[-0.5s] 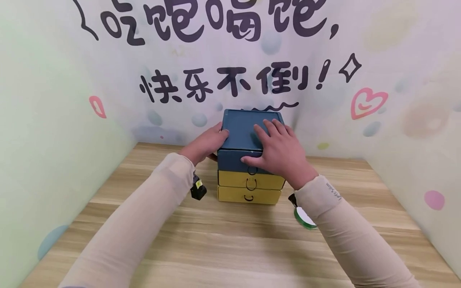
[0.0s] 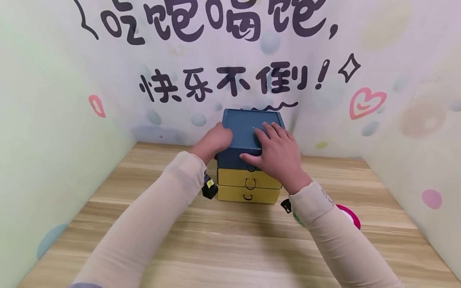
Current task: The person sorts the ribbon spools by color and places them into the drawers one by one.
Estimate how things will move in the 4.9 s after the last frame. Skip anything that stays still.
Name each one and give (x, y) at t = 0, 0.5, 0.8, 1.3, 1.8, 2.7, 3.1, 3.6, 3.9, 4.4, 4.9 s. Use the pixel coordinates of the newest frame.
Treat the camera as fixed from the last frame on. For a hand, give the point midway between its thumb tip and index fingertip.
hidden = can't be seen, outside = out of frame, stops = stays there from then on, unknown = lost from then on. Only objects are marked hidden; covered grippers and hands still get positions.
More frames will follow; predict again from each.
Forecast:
right hand: (249, 144) (248, 144) (248, 144) (249, 144) (260, 158) (258, 183) (255, 187) (250, 189) (244, 183) (241, 180) (239, 183)

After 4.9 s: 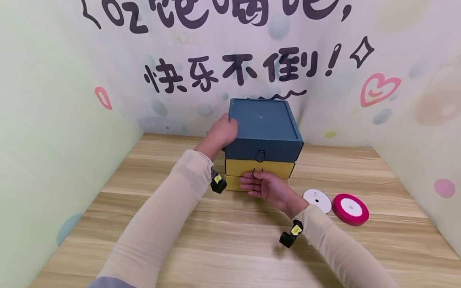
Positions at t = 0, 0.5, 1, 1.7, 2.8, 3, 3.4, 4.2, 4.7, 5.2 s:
yellow drawer with loop handle: (259, 168) (259, 168) (259, 168) (260, 172) (261, 175) (261, 177) (261, 179) (262, 184) (263, 187) (263, 189)
right hand: (246, 175) (247, 176) (246, 177) (247, 179) (247, 189) (248, 193) (247, 199) (248, 211) (248, 215) (249, 221)

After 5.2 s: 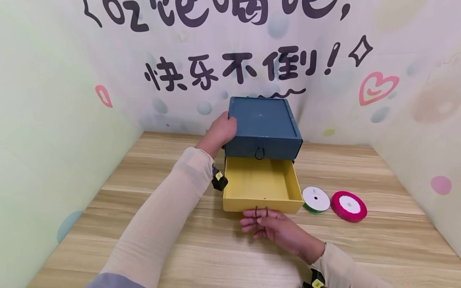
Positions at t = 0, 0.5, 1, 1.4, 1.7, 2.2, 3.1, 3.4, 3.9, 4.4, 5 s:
right hand: (248, 217) (248, 221) (249, 225) (249, 228) (249, 231) (249, 232) (245, 249) (242, 255) (244, 243) (253, 226) (268, 206)

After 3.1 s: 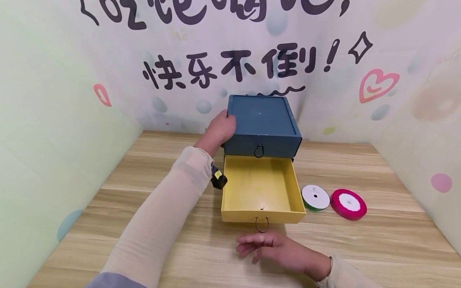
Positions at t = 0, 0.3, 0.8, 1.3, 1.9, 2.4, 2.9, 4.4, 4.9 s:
right hand: (244, 247) (241, 254) (243, 242) (251, 225) (267, 205) (294, 187) (312, 175) (301, 196) (304, 196)

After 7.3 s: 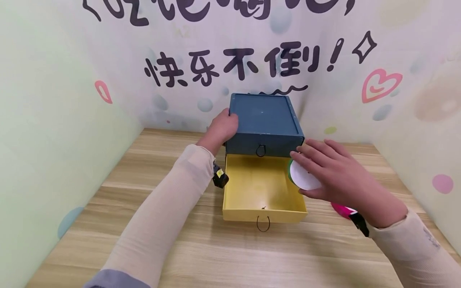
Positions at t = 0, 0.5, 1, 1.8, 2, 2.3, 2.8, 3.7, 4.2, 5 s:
green ribbon spool: (306, 174) (290, 176) (276, 176) (275, 181) (272, 183) (270, 183) (265, 184) stops
right hand: (296, 176) (280, 178) (266, 179) (266, 183) (264, 185) (262, 186) (257, 186) (254, 185) unknown

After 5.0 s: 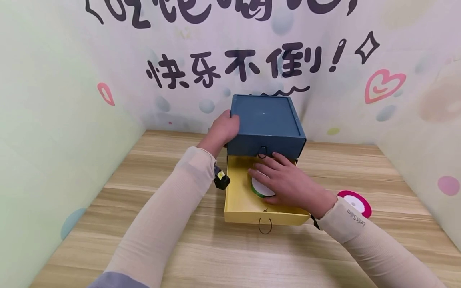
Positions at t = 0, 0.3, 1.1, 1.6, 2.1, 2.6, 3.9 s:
yellow drawer with loop handle: (264, 192) (264, 192) (264, 192) (264, 192) (263, 192) (259, 188) (256, 175)
right hand: (255, 186) (255, 187) (257, 185) (262, 191) (256, 191) (249, 184) (253, 159)

